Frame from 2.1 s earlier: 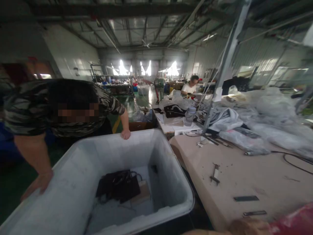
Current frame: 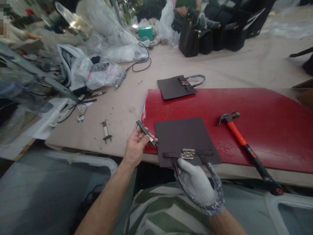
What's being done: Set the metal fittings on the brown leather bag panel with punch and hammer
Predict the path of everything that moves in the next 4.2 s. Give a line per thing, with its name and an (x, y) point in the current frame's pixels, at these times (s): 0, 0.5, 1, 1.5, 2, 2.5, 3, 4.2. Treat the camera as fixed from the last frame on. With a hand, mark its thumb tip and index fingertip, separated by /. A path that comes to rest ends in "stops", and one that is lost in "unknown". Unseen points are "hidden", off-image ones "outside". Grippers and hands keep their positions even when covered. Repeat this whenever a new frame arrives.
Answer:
flat dark steel punch: (146, 133) (149, 137) (123, 126) stops
two-pronged silver punch: (106, 132) (106, 132) (106, 132) (106, 131) (148, 135) (152, 139) (151, 144) (155, 141)
left hand: (151, 135)/(147, 131) (155, 140)/(152, 138) (120, 127)/(120, 126) (111, 133)/(107, 135) (155, 140)/(152, 136) (160, 144)/(160, 141) (161, 148)/(161, 145) (163, 147)/(164, 145)

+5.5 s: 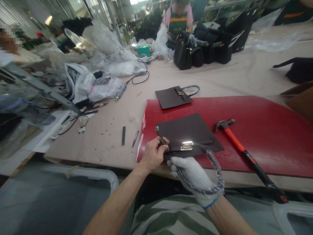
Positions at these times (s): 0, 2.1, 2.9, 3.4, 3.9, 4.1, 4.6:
brown leather bag panel with wrapped handles: (188, 137) (183, 139) (183, 139) (187, 144) (186, 154) (187, 153) (185, 151)
claw hammer with orange and black handle: (243, 151) (221, 167) (240, 156) (248, 151) stops
two-pronged silver punch: (161, 136) (173, 149) (177, 144) (159, 148) (169, 149) (167, 147) (180, 144)
left hand: (165, 146)/(168, 142) (170, 155)/(173, 154) (177, 155)/(175, 152) (164, 151)/(165, 148) (176, 155)/(177, 152) (174, 154)/(174, 152) (189, 151)/(187, 149)
right hand: (171, 159)/(169, 160) (230, 180)/(231, 172) unknown

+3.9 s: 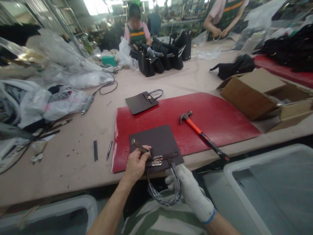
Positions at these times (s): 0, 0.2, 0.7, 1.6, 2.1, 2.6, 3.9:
brown leather bag panel with wrapped handles: (155, 148) (156, 148) (154, 146) (149, 148) (147, 147) (146, 149) (146, 144)
two-pronged silver punch: (142, 149) (139, 147) (149, 141) (152, 141) (151, 139) (152, 139) (159, 141)
left hand: (148, 152)/(149, 149) (146, 152)/(147, 150) (155, 145)/(155, 144) (158, 147)/(158, 146) (158, 147)/(159, 145) (158, 147)/(159, 145) (161, 148)/(163, 144)
right hand: (175, 164)/(170, 168) (181, 152)/(172, 158) (170, 156)/(168, 157) (164, 156)/(161, 157) (163, 157)/(160, 156) (163, 161)/(162, 161) (167, 161)/(165, 163)

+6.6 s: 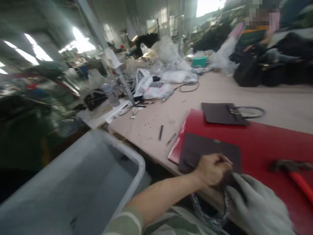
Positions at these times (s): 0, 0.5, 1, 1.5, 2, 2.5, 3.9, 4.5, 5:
brown leather bag panel with wrapped handles: hidden (208, 161) (208, 161) (211, 161) (213, 163) (212, 163) (214, 166) (215, 170) (216, 175)
flat dark steel punch: (161, 133) (161, 133) (161, 133) (161, 133) (161, 133) (160, 131) (184, 153) (198, 155) (197, 162)
two-pronged silver punch: (226, 163) (161, 129) stops
left hand: (231, 164)/(230, 165) (166, 137)/(163, 135) (186, 167)/(190, 169) (183, 164)/(191, 163) (172, 140)/(169, 139) (160, 133)/(160, 131) (191, 155)/(184, 148) (206, 163)/(198, 156) (205, 170)/(201, 164)

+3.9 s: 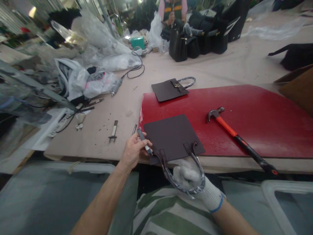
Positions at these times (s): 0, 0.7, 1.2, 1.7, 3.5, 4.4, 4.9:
brown leather bag panel with wrapped handles: (172, 138) (175, 141) (175, 145) (175, 143) (171, 141) (171, 140) (172, 139)
flat dark steel punch: (144, 141) (156, 136) (159, 142) (159, 143) (157, 150) (159, 147) (161, 145)
left hand: (150, 140)/(145, 136) (164, 141)/(158, 137) (166, 146)/(163, 142) (167, 146)/(162, 143) (166, 154)/(166, 152) (168, 150)/(166, 148) (169, 148)/(167, 146)
right hand: (179, 169)/(171, 175) (171, 159)/(168, 164) (175, 159)/(171, 159) (172, 163)/(169, 164) (167, 162)/(165, 161) (167, 161)/(165, 161) (168, 158)/(166, 157)

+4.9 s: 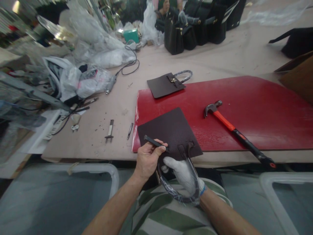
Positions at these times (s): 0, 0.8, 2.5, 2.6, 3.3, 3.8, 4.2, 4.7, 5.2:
brown leather bag panel with wrapped handles: (168, 136) (161, 130) (160, 131) stops
claw hammer with orange and black handle: (233, 129) (233, 129) (208, 148) (202, 145) (182, 133) stops
flat dark steel punch: (156, 143) (159, 134) (164, 137) (164, 136) (157, 137) (147, 139) (149, 138) (153, 138) (154, 139)
left hand: (165, 146)/(163, 144) (163, 139)/(164, 138) (165, 141)/(165, 141) (166, 141)/(166, 140) (160, 140)/(161, 138) (154, 140)/(153, 137) (155, 140)/(155, 138) (157, 140)/(159, 139) (159, 140)/(159, 138)
right hand: (164, 156)/(162, 155) (170, 168)/(171, 169) (202, 151)/(211, 152) unknown

